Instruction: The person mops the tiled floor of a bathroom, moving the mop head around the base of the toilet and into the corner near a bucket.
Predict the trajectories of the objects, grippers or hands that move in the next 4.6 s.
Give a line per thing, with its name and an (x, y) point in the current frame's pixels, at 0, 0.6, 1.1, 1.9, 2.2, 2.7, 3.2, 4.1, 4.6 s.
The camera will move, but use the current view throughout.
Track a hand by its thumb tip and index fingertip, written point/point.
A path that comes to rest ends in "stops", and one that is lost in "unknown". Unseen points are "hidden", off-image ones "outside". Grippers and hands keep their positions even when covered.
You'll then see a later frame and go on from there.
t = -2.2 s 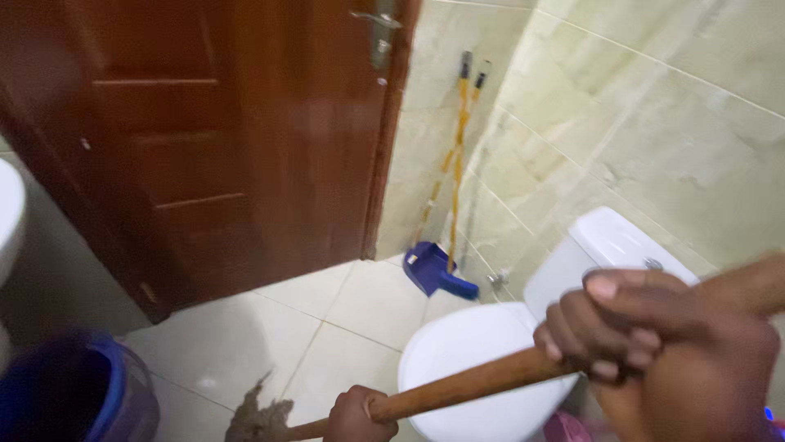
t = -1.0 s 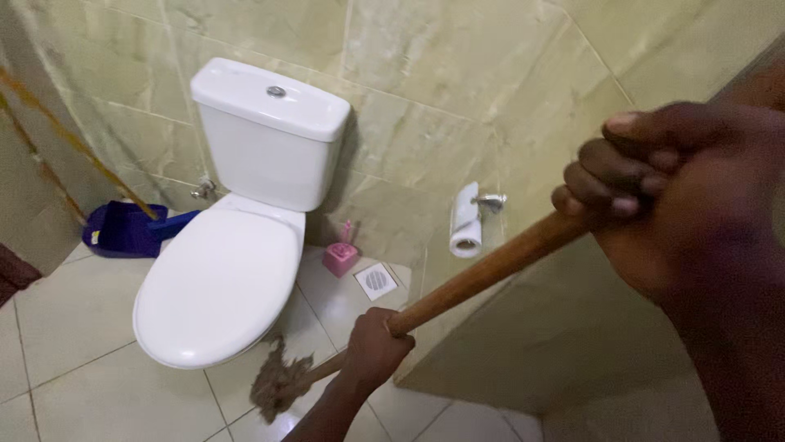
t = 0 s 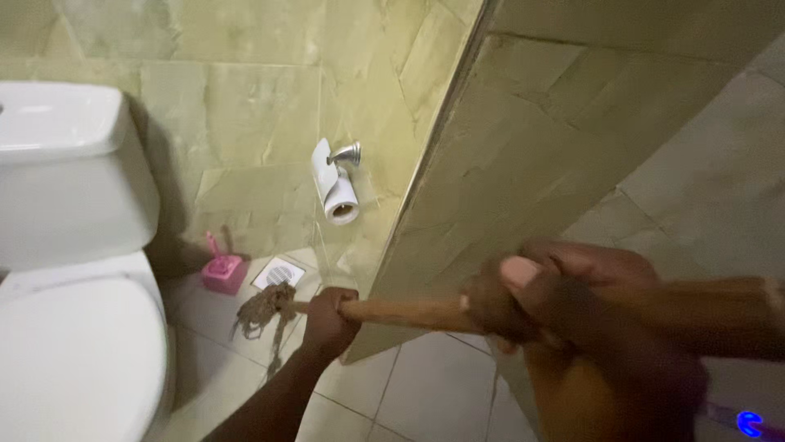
wooden-handled string mop: (383, 312) (332, 361) (386, 326) (368, 362) (414, 370) (410, 365) (407, 363) (337, 303) (377, 276)
left hand: (360, 301)/(353, 301) (322, 369)/(325, 364) (368, 324)/(357, 331) (351, 366)/(349, 366) (397, 371)/(390, 373) (388, 369)/(393, 363) (384, 370)/(382, 371) (330, 312)/(324, 310) (372, 287)/(362, 288)
right hand: (538, 253)/(560, 315) (526, 225)/(562, 299) (542, 269)/(552, 337) (595, 305)/(618, 385) (677, 321)/(717, 407) (760, 343)/(776, 437) (688, 317)/(721, 403) (498, 221)/(514, 288) (515, 234)/(524, 283)

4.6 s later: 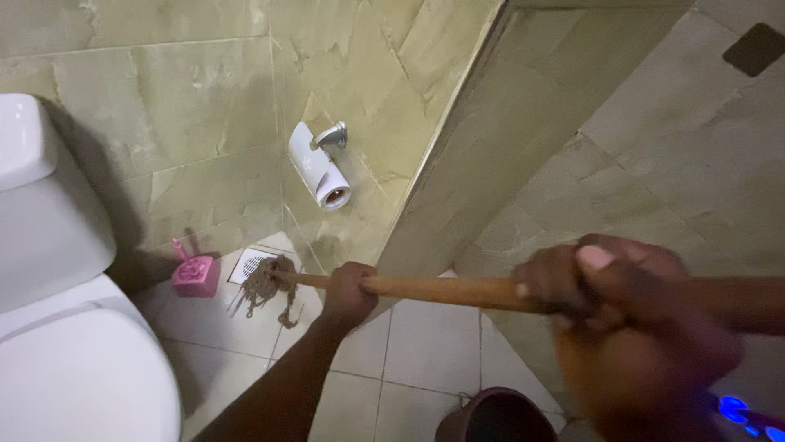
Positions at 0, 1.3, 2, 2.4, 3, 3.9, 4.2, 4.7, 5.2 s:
wooden-handled string mop: (395, 287) (388, 301) (381, 361) outside outside outside outside outside outside
left hand: (377, 287)/(366, 290) (365, 299)/(360, 289) (355, 359)/(357, 345) (388, 428)/(383, 423) outside outside outside outside (334, 407)/(324, 403)
right hand: (602, 243)/(620, 301) (619, 272)/(618, 332) (665, 366)/(687, 440) outside outside unknown

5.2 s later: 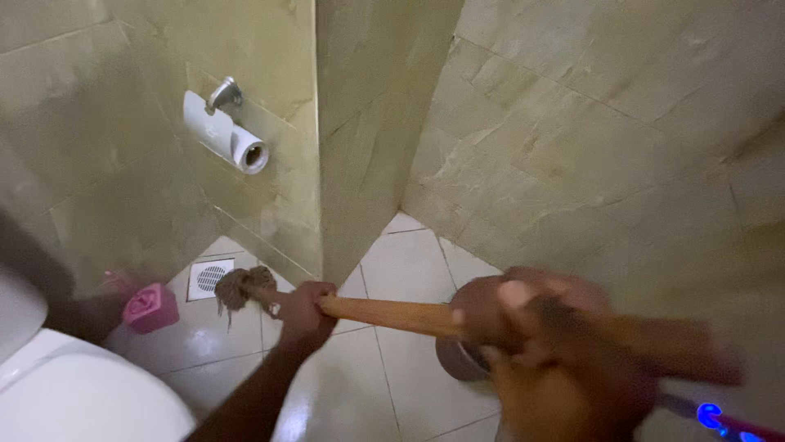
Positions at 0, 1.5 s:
wooden-handled string mop: (362, 311) (402, 315)
left hand: (338, 310)/(328, 310) (382, 332)/(372, 326)
right hand: (510, 306)/(488, 320) (618, 196)/(656, 251)

